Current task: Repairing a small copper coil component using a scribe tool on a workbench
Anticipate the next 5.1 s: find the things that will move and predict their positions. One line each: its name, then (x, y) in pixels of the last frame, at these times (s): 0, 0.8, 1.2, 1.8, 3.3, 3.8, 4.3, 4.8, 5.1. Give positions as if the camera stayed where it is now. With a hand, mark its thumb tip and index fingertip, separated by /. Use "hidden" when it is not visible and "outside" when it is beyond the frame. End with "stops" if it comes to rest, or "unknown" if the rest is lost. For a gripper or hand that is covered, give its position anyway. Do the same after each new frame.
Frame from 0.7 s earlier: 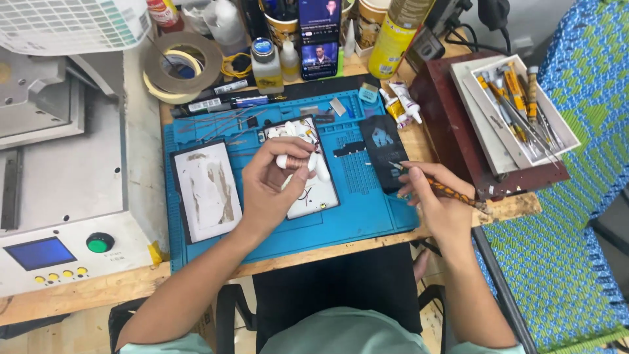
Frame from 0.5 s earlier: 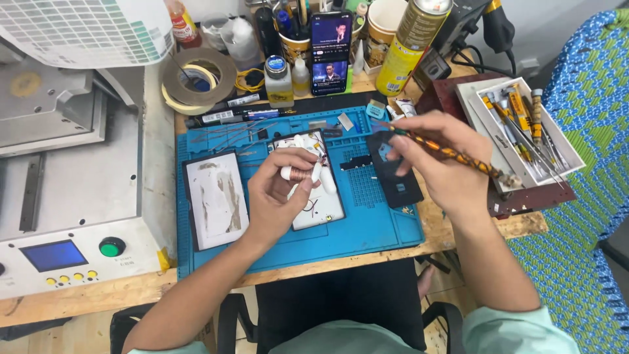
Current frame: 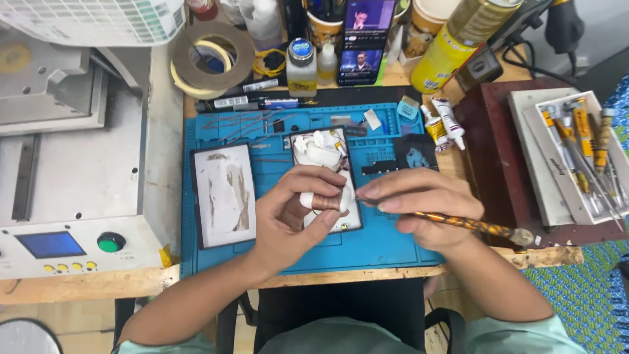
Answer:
white component with copper coil: (324, 202) (335, 217) (335, 216) (337, 221) (332, 223) stops
scribe tool with orange patterned handle: (449, 219) (450, 253) (451, 256) (454, 235) (449, 277) stops
left hand: (340, 211)/(332, 193) (348, 230)/(340, 206) (350, 230)/(340, 205) (354, 235)/(344, 211) (347, 234)/(341, 218) stops
right hand: (400, 230)/(382, 210) (399, 263)/(384, 235) (392, 261)/(382, 234) (447, 258)/(401, 213) (392, 285)/(376, 254) (392, 278)/(376, 252) (389, 275)/(374, 253) (391, 277)/(377, 255) (391, 280)/(378, 255)

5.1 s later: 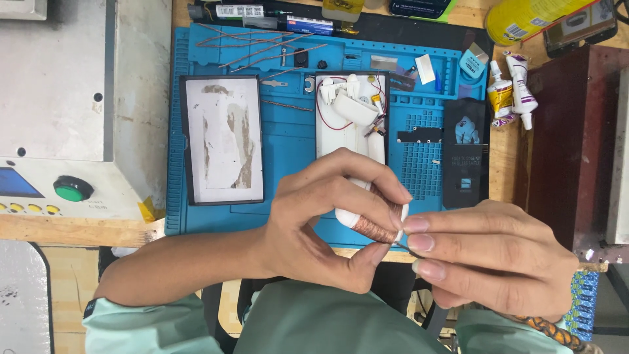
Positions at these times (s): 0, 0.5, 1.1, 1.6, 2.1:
right hand: (430, 295)/(423, 265) (430, 291)/(422, 264) (434, 289)/(423, 263) (431, 280)/(422, 258) (426, 279)/(421, 260)

